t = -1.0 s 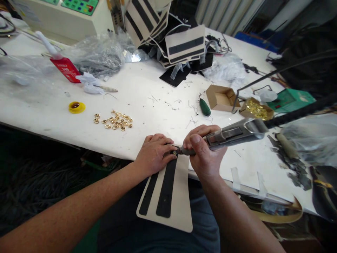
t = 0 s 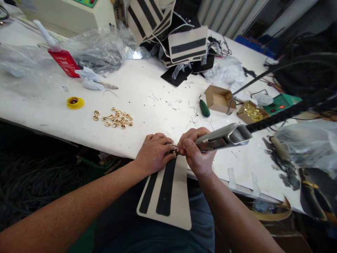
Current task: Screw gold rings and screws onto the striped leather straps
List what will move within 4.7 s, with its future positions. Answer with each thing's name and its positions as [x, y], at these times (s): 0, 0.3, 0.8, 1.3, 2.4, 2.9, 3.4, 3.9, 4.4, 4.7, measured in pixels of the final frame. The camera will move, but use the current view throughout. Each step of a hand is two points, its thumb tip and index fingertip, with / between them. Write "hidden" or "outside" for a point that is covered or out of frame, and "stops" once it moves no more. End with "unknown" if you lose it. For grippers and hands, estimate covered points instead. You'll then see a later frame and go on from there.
grey electric screwdriver: [216, 141] [225, 145] [239, 153] [229, 152] [217, 143] [207, 135] [201, 133] [197, 132] [201, 135] [201, 135]
beige panel with black stripes: [166, 188] [166, 189] [166, 190] [166, 190] [167, 188] [167, 183] [173, 182] [179, 194] [145, 192] [122, 212]
left hand: [176, 155]/[177, 151] [175, 155]/[177, 150] [176, 154]/[177, 150] [176, 154]/[177, 149] [176, 154]/[176, 149] [175, 156]/[177, 150] [175, 157]/[176, 142] [169, 170]/[163, 162] [116, 182]/[115, 173] [116, 191]/[99, 168]
right hand: [183, 140]/[190, 143] [195, 140]/[200, 144] [202, 145]/[206, 150] [193, 145]/[200, 149] [184, 142]/[191, 145] [183, 134]/[192, 143] unknown

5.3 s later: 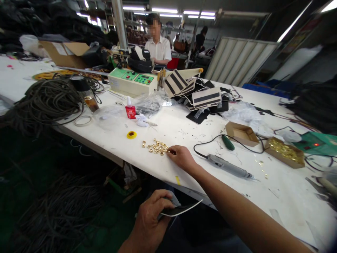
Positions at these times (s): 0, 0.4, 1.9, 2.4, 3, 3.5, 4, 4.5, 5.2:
beige panel with black stripes: [176, 209] [180, 211] outside outside outside outside outside [214, 237] [197, 216]
gold ring fitting: [167, 150] [172, 159] outside outside outside outside outside hidden hidden
left hand: [172, 210]/[175, 211] [167, 211]/[178, 211] outside outside outside outside outside [217, 212]/[217, 208] [209, 184]/[205, 181]
right hand: [169, 154]/[166, 153] [174, 159]/[173, 161] outside outside outside outside outside [231, 218]/[224, 216] [214, 184]/[215, 189]

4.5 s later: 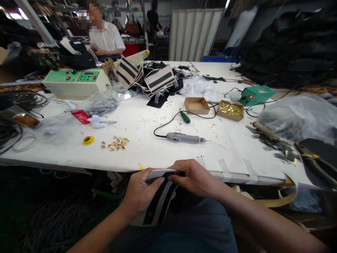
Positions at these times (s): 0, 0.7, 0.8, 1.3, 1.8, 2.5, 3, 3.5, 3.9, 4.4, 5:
beige panel with black stripes: [158, 198] [155, 187] [155, 188] [155, 183] [153, 184] [160, 177] [165, 172] stops
left hand: [162, 178]/[164, 175] [164, 158]/[163, 157] [164, 158]/[162, 157] [163, 159]/[162, 157] [162, 158]/[164, 148] [166, 160]/[167, 156] stops
right hand: [170, 178]/[167, 179] [168, 156]/[171, 160] [168, 156]/[170, 160] [169, 156]/[170, 159] [169, 156]/[169, 159] [188, 149]/[188, 147] [229, 132]/[227, 132] [241, 139]/[238, 139] [228, 133]/[225, 135] [222, 133]/[219, 135] [222, 134]/[219, 135]

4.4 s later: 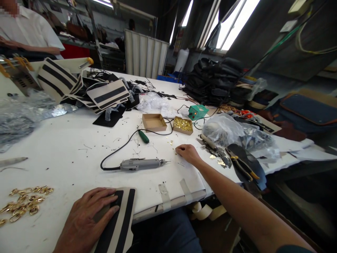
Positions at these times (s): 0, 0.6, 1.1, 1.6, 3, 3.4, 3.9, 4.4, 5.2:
grey electric screwdriver: [143, 164] [143, 164] [143, 164] [143, 164] [143, 164] [143, 164] [143, 164] [143, 164] [136, 157]
beige panel with black stripes: [115, 223] [114, 225] [114, 228] [102, 248] outside outside outside outside outside
right hand: [178, 150]/[176, 151] [178, 150]/[176, 151] [178, 151]/[176, 153] [176, 148]/[177, 152] [110, 201]/[111, 206] [113, 201]/[115, 203] [113, 200]/[115, 200] [113, 198]/[115, 203] [126, 162]/[124, 161]

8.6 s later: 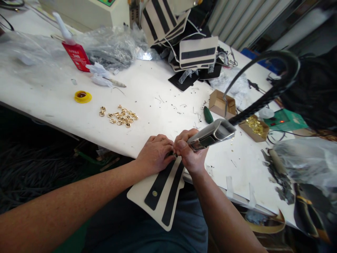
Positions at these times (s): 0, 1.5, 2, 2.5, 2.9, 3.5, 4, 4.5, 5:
grey electric screwdriver: [205, 138] [200, 136] [196, 137] [202, 144] stops
beige panel with black stripes: [159, 188] [161, 184] [164, 185] [162, 186] [166, 186] [177, 180] [178, 185] [179, 213] outside
gold ring fitting: hidden hidden hidden hidden hidden [176, 159] [176, 159] [178, 182] [182, 230]
left hand: [175, 155]/[175, 152] [174, 158]/[174, 152] [176, 159]/[176, 150] [174, 156]/[172, 135] [172, 158]/[168, 153] [176, 161]/[180, 161] [175, 172]/[180, 172] [168, 216]/[177, 212] outside
right hand: [177, 141]/[183, 144] [177, 144]/[178, 149] [198, 142]/[202, 135] [180, 154]/[181, 148] [181, 158]/[186, 159] [187, 166]/[187, 166] [195, 184]/[190, 172] [178, 164]/[175, 164] [191, 241]/[183, 237]

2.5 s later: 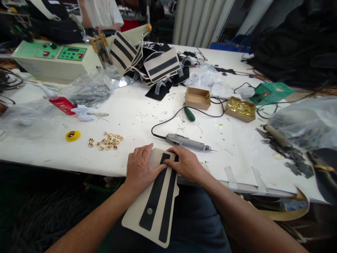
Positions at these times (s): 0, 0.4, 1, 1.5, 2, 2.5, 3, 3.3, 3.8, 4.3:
beige panel with black stripes: [155, 197] [157, 195] [162, 186] [160, 191] [160, 218] outside outside outside outside outside
gold ring fitting: hidden hidden [164, 165] [164, 165] [164, 188] [163, 234] [172, 240] [174, 239] [175, 236] [172, 238]
left hand: [162, 163]/[153, 145] [160, 166]/[155, 162] [161, 168]/[164, 167] [161, 179]/[164, 177] [149, 224]/[157, 218] outside outside outside [169, 249]/outside [166, 249]/outside
right hand: [166, 160]/[166, 153] [167, 163]/[172, 162] [172, 169]/[172, 170] [173, 185]/[172, 174] [163, 170]/[161, 171] [166, 242]/[161, 241] [178, 248]/[175, 248] [179, 246]/[174, 246] outside/[178, 246] [186, 247]/[174, 246]

